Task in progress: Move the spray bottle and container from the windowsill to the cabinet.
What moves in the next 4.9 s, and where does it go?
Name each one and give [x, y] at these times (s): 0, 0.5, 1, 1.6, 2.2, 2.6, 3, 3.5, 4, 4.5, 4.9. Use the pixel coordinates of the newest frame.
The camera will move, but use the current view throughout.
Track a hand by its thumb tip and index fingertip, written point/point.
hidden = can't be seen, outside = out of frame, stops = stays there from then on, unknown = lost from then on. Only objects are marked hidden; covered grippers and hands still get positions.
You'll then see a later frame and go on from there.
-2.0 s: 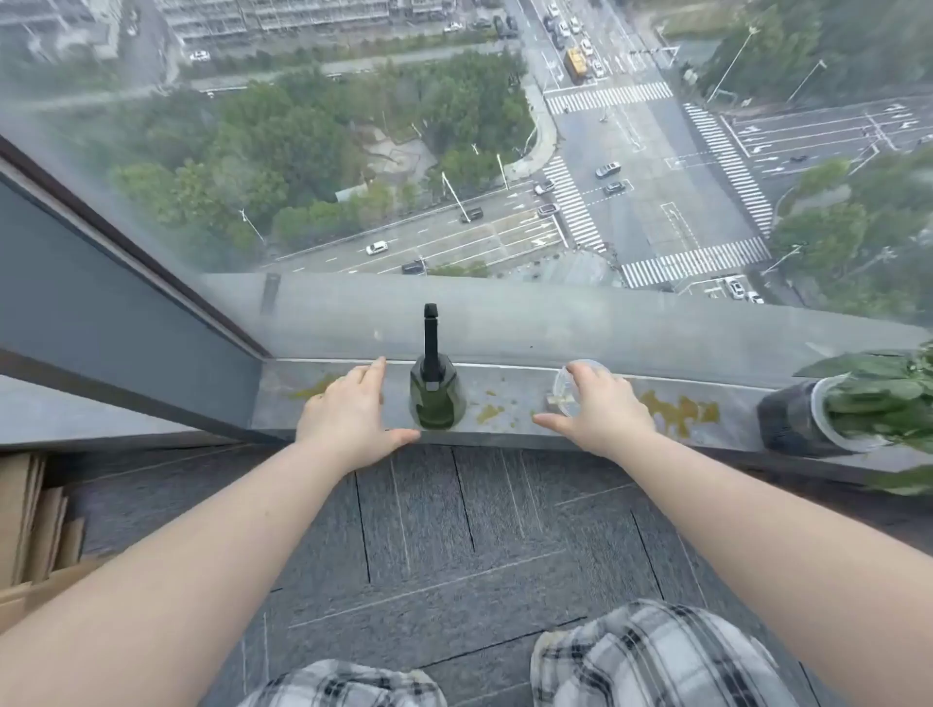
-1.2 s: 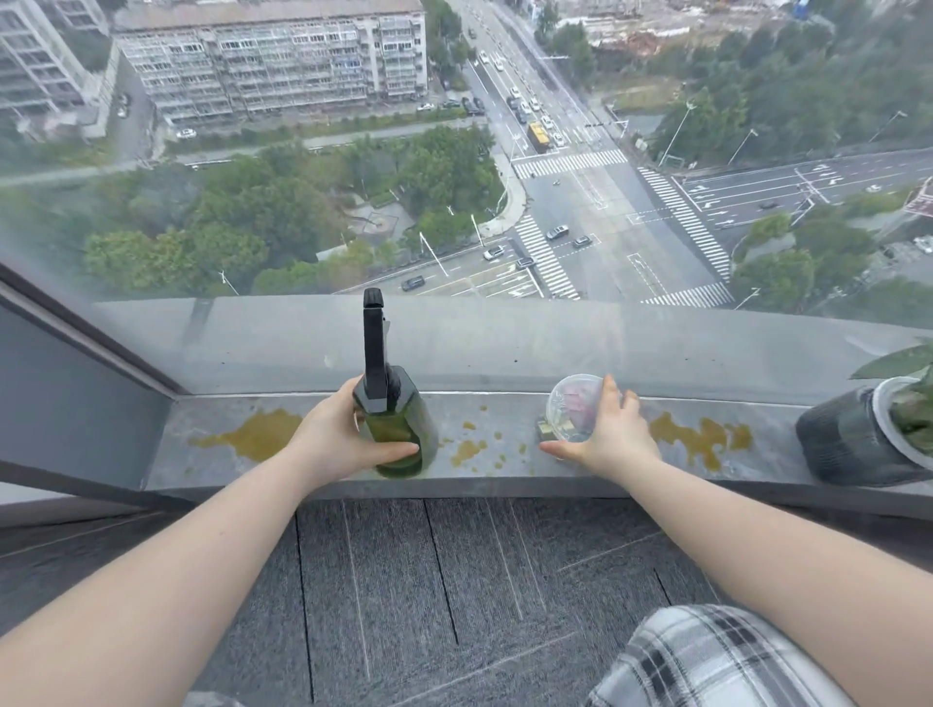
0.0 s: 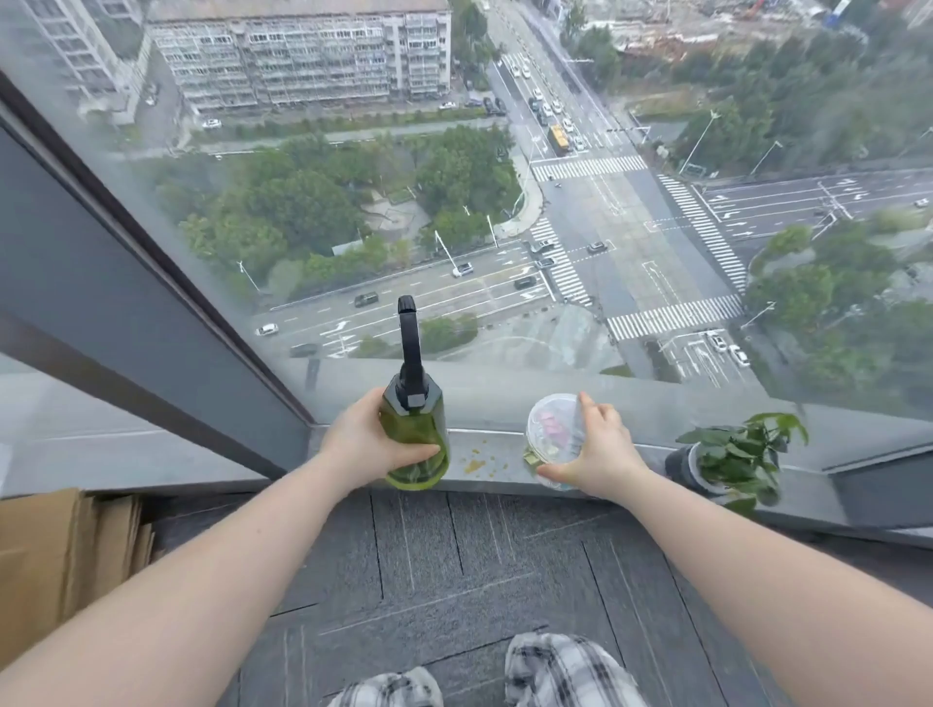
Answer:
green spray bottle: [414, 421] [155, 399] hidden hidden hidden hidden hidden hidden hidden hidden hidden
clear round plastic container: [555, 436] [590, 325] hidden hidden hidden hidden hidden hidden hidden hidden hidden
left hand: [438, 448]/[412, 397] [256, 474]/[215, 326] unknown
right hand: [532, 464]/[585, 390] [522, 406]/[599, 202] unknown

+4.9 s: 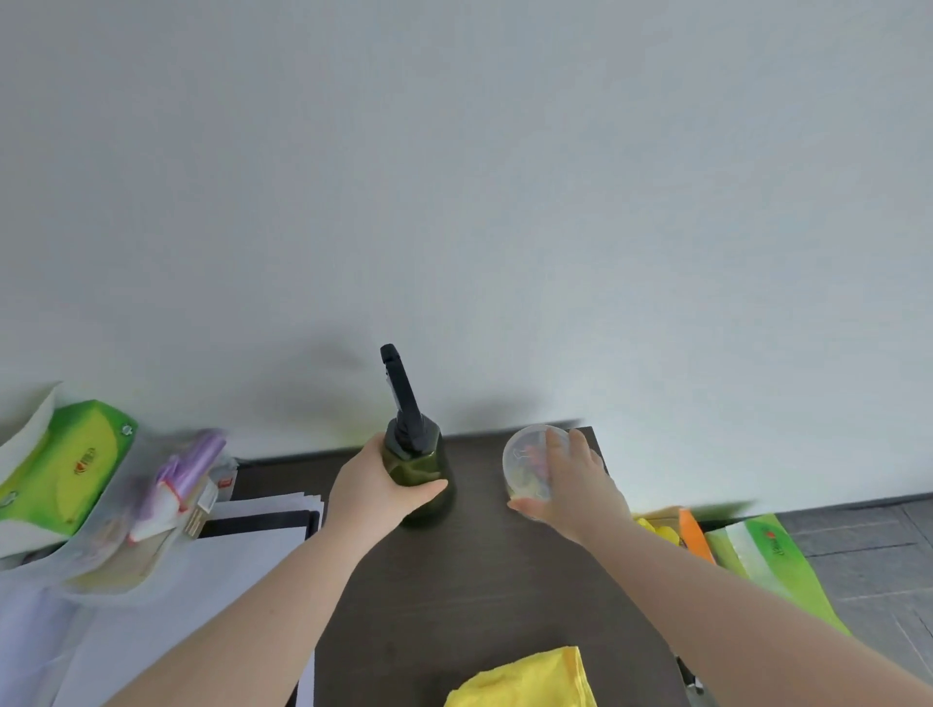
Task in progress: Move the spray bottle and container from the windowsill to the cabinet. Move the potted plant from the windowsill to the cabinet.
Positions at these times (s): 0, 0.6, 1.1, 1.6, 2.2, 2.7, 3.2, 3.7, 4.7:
green spray bottle: [417, 461] [410, 443] [410, 447] [410, 447] [410, 447] hidden hidden hidden hidden
clear round plastic container: [535, 466] [518, 453] [520, 456] [520, 456] hidden hidden hidden hidden hidden
left hand: [446, 478]/[409, 442] [439, 463]/[403, 423] [422, 487]/[387, 440] [420, 506]/[386, 519] outside unknown
right hand: [509, 500]/[549, 426] [487, 486]/[549, 408] [501, 499]/[554, 409] [615, 477]/[617, 478] outside unknown

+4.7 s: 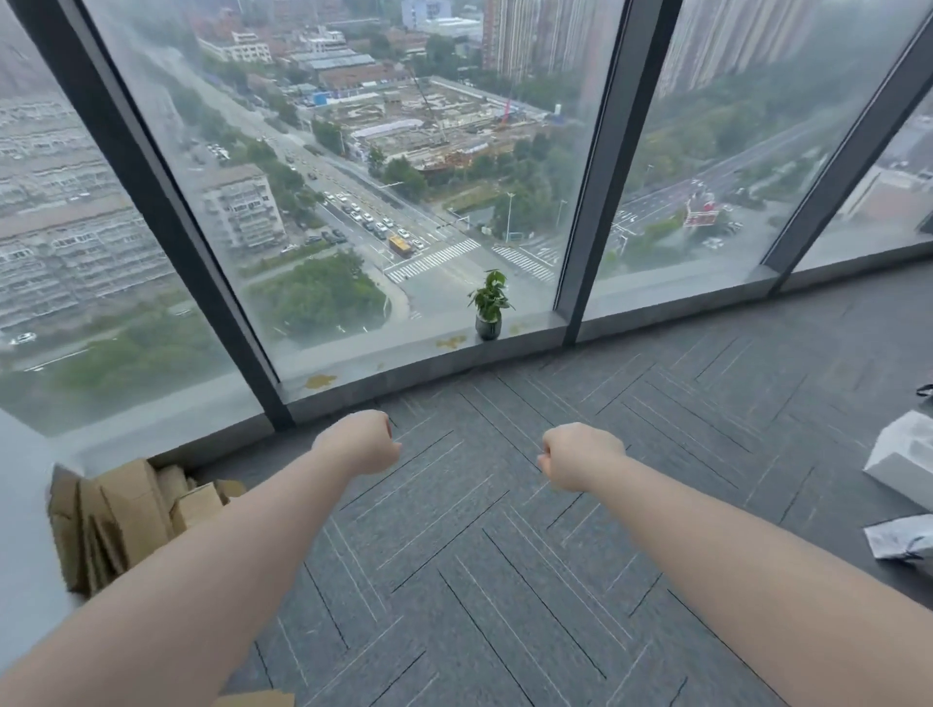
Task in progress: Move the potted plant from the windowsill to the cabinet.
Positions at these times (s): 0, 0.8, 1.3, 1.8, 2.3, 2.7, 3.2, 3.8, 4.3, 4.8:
potted plant: [490, 309] [490, 309] [490, 309] [490, 309] [490, 309] [490, 309] [491, 310] [490, 299] [489, 232] [473, 118]
left hand: [399, 440]/[386, 441] [462, 264]/[451, 266] [466, 257]/[459, 261] [471, 300]/[464, 299] [476, 334]/[466, 320] [485, 333]/[473, 318] [482, 333]/[475, 319] [488, 318]/[481, 311] [487, 255]/[479, 247] [469, 150]/[459, 137]
right hand: [542, 450]/[553, 456] [537, 278]/[543, 285] [519, 263]/[526, 270] [516, 304]/[522, 308] [509, 333]/[516, 333] [503, 334]/[508, 325] [496, 326]/[496, 323] [494, 315]/[493, 313] [494, 255]/[494, 255] [482, 146]/[483, 151]

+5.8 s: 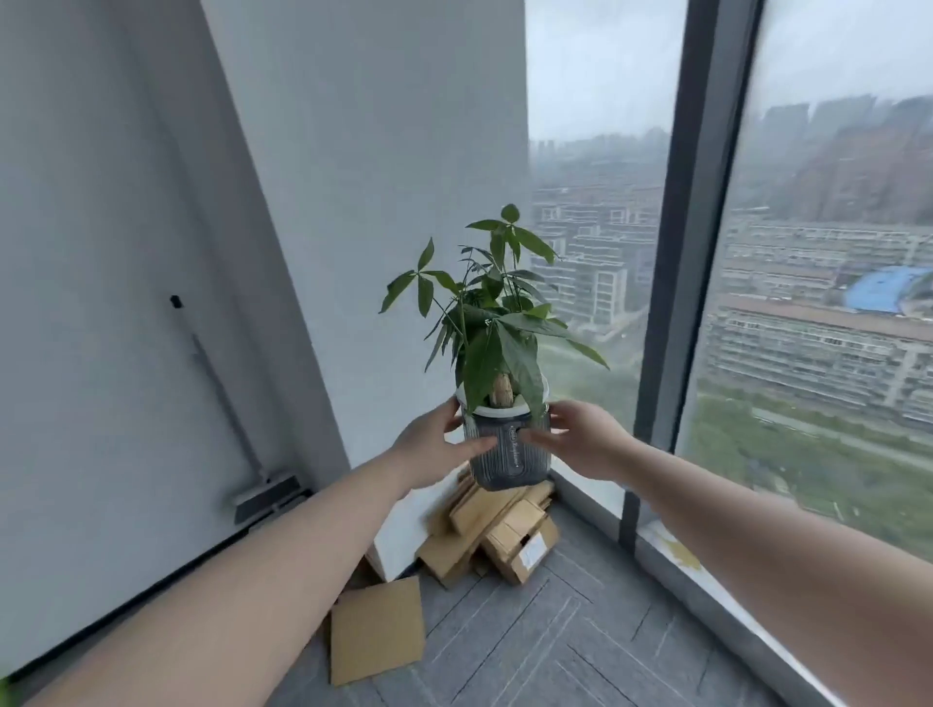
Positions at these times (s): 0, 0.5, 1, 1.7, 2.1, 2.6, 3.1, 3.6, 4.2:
potted plant: [503, 372] outside outside hidden hidden outside outside outside outside
left hand: [499, 436]/[480, 397] outside outside unknown
right hand: [518, 432]/[527, 426] outside outside unknown

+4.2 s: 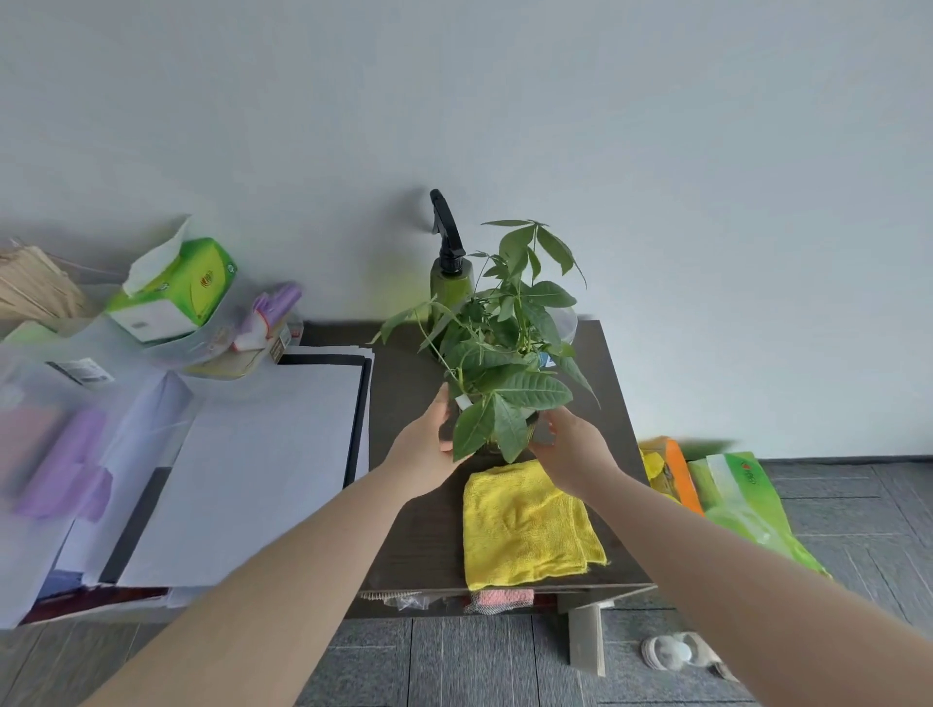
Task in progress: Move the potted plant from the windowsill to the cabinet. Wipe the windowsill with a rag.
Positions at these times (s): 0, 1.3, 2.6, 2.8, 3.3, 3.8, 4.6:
yellow rag: [528, 525] [578, 511] hidden hidden hidden hidden hidden
left hand: [476, 446]/[454, 388] [537, 505]/[536, 483] unknown
right hand: [535, 439]/[536, 415] [616, 496]/[610, 461] unknown

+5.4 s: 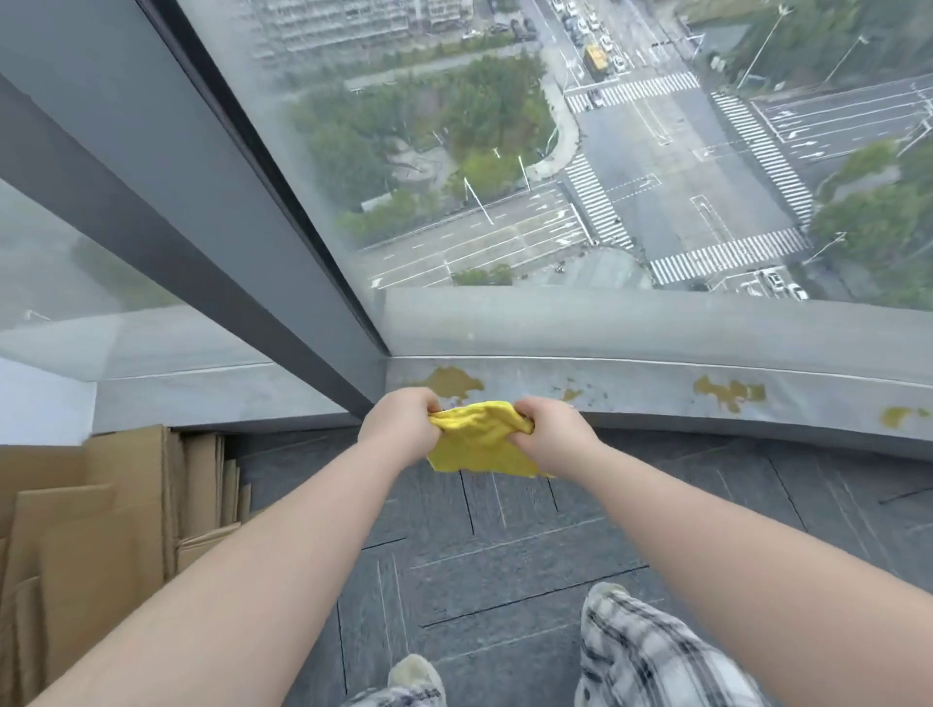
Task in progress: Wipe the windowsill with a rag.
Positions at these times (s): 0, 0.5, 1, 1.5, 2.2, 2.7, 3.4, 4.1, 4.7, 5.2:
yellow rag: [483, 439] [465, 416] [449, 392] [452, 390] [463, 389] [440, 388] [572, 387] [579, 388] [598, 389] [650, 399]
left hand: [431, 420]/[442, 415] [434, 408]/[437, 400] [414, 373]/[416, 366] [397, 405]/[401, 392] [398, 427]/[393, 392] [399, 429]/[394, 394] [509, 403]/[504, 372] [529, 408]/[532, 373] [531, 409]/[534, 374] [568, 409]/[549, 379]
right hand: [514, 432]/[510, 428] [487, 410]/[482, 402] [470, 373]/[469, 353] [429, 415]/[423, 387] [437, 415]/[433, 381] [412, 410]/[408, 382] [550, 398]/[550, 368] [547, 398]/[546, 372] [575, 397]/[569, 374] [628, 406]/[626, 381]

